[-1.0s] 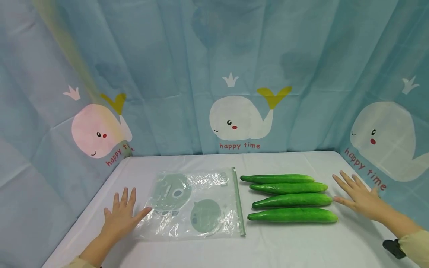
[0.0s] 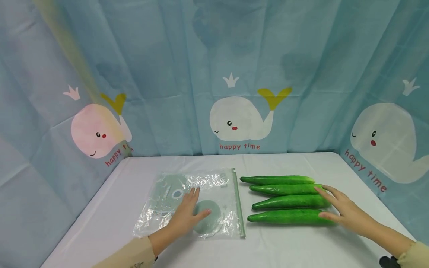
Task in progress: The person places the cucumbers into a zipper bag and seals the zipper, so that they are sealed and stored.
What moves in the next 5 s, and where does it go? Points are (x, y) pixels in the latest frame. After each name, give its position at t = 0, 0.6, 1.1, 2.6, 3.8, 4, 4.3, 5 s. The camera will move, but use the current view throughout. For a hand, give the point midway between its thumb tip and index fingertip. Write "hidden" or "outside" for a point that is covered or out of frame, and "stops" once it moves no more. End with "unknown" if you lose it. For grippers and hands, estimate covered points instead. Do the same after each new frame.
clear zipper bag with green print: (191, 205) (191, 205) (191, 205) (187, 203) (186, 201) stops
green cucumber: (278, 180) (278, 180) (278, 180) (277, 171) (259, 173) (253, 173) (250, 173) (241, 173)
left hand: (200, 200) (230, 201) (234, 201) (227, 204) (223, 193) stops
right hand: (314, 201) (302, 189) (297, 177) (297, 168) (281, 163) (279, 164) (275, 165) (266, 166)

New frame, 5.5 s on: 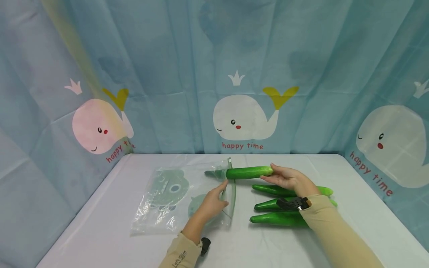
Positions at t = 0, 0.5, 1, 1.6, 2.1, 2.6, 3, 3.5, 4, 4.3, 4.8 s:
green cucumber: (240, 173) (233, 173) (226, 173) (220, 173) (214, 173) (207, 174) (203, 175) (196, 174) stops
right hand: (265, 169) (256, 169) (251, 170) (244, 171) (240, 171) (233, 173) (228, 173) (223, 174) (229, 173) (243, 170) (273, 166)

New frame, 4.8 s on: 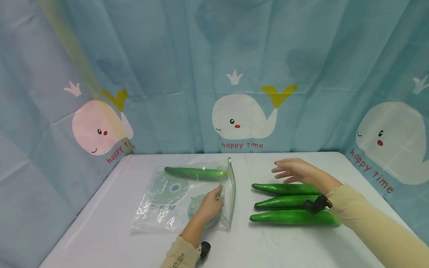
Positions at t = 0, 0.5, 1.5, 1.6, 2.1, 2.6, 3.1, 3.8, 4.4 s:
green cucumber: (292, 189) (292, 189) (292, 189) (292, 189) (292, 188) (291, 182) (286, 181) (270, 189) (255, 193)
right hand: (273, 165) (299, 168) (308, 186) (308, 187) (311, 188) (310, 174) (310, 171) (297, 174) (283, 176)

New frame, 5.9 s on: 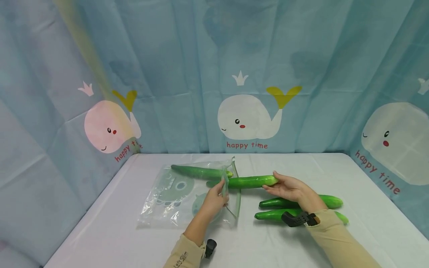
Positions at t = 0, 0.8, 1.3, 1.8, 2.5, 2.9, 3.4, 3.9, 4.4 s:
green cucumber: (243, 182) (235, 183) (229, 183) (223, 184) (215, 183) (209, 183) (203, 182) stops
right hand: (268, 177) (259, 178) (253, 179) (244, 182) (239, 186) (235, 185) (231, 187) (225, 187) (244, 184)

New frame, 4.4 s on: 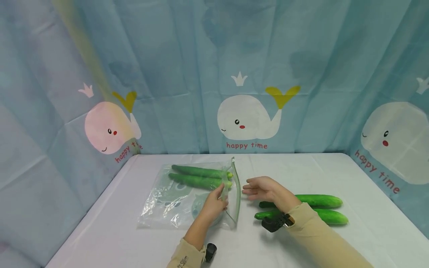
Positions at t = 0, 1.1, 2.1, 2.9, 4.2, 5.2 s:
green cucumber: (304, 200) (304, 200) (301, 199) (303, 189) (267, 192) (255, 190)
right hand: (244, 184) (309, 190) (316, 202) (315, 187) (281, 190) (278, 184)

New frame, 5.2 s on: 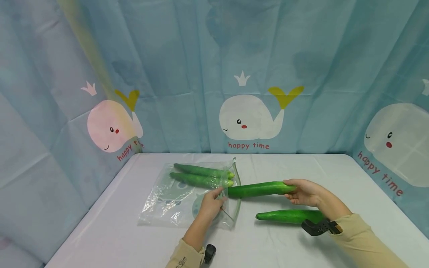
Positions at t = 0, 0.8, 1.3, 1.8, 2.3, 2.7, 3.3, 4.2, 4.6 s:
green cucumber: (257, 190) (241, 192) (229, 192) (221, 193) (213, 193) (206, 192) (194, 191) stops
right hand: (279, 185) (268, 190) (258, 192) (251, 193) (245, 194) (237, 194) (228, 193) (262, 188) (289, 193)

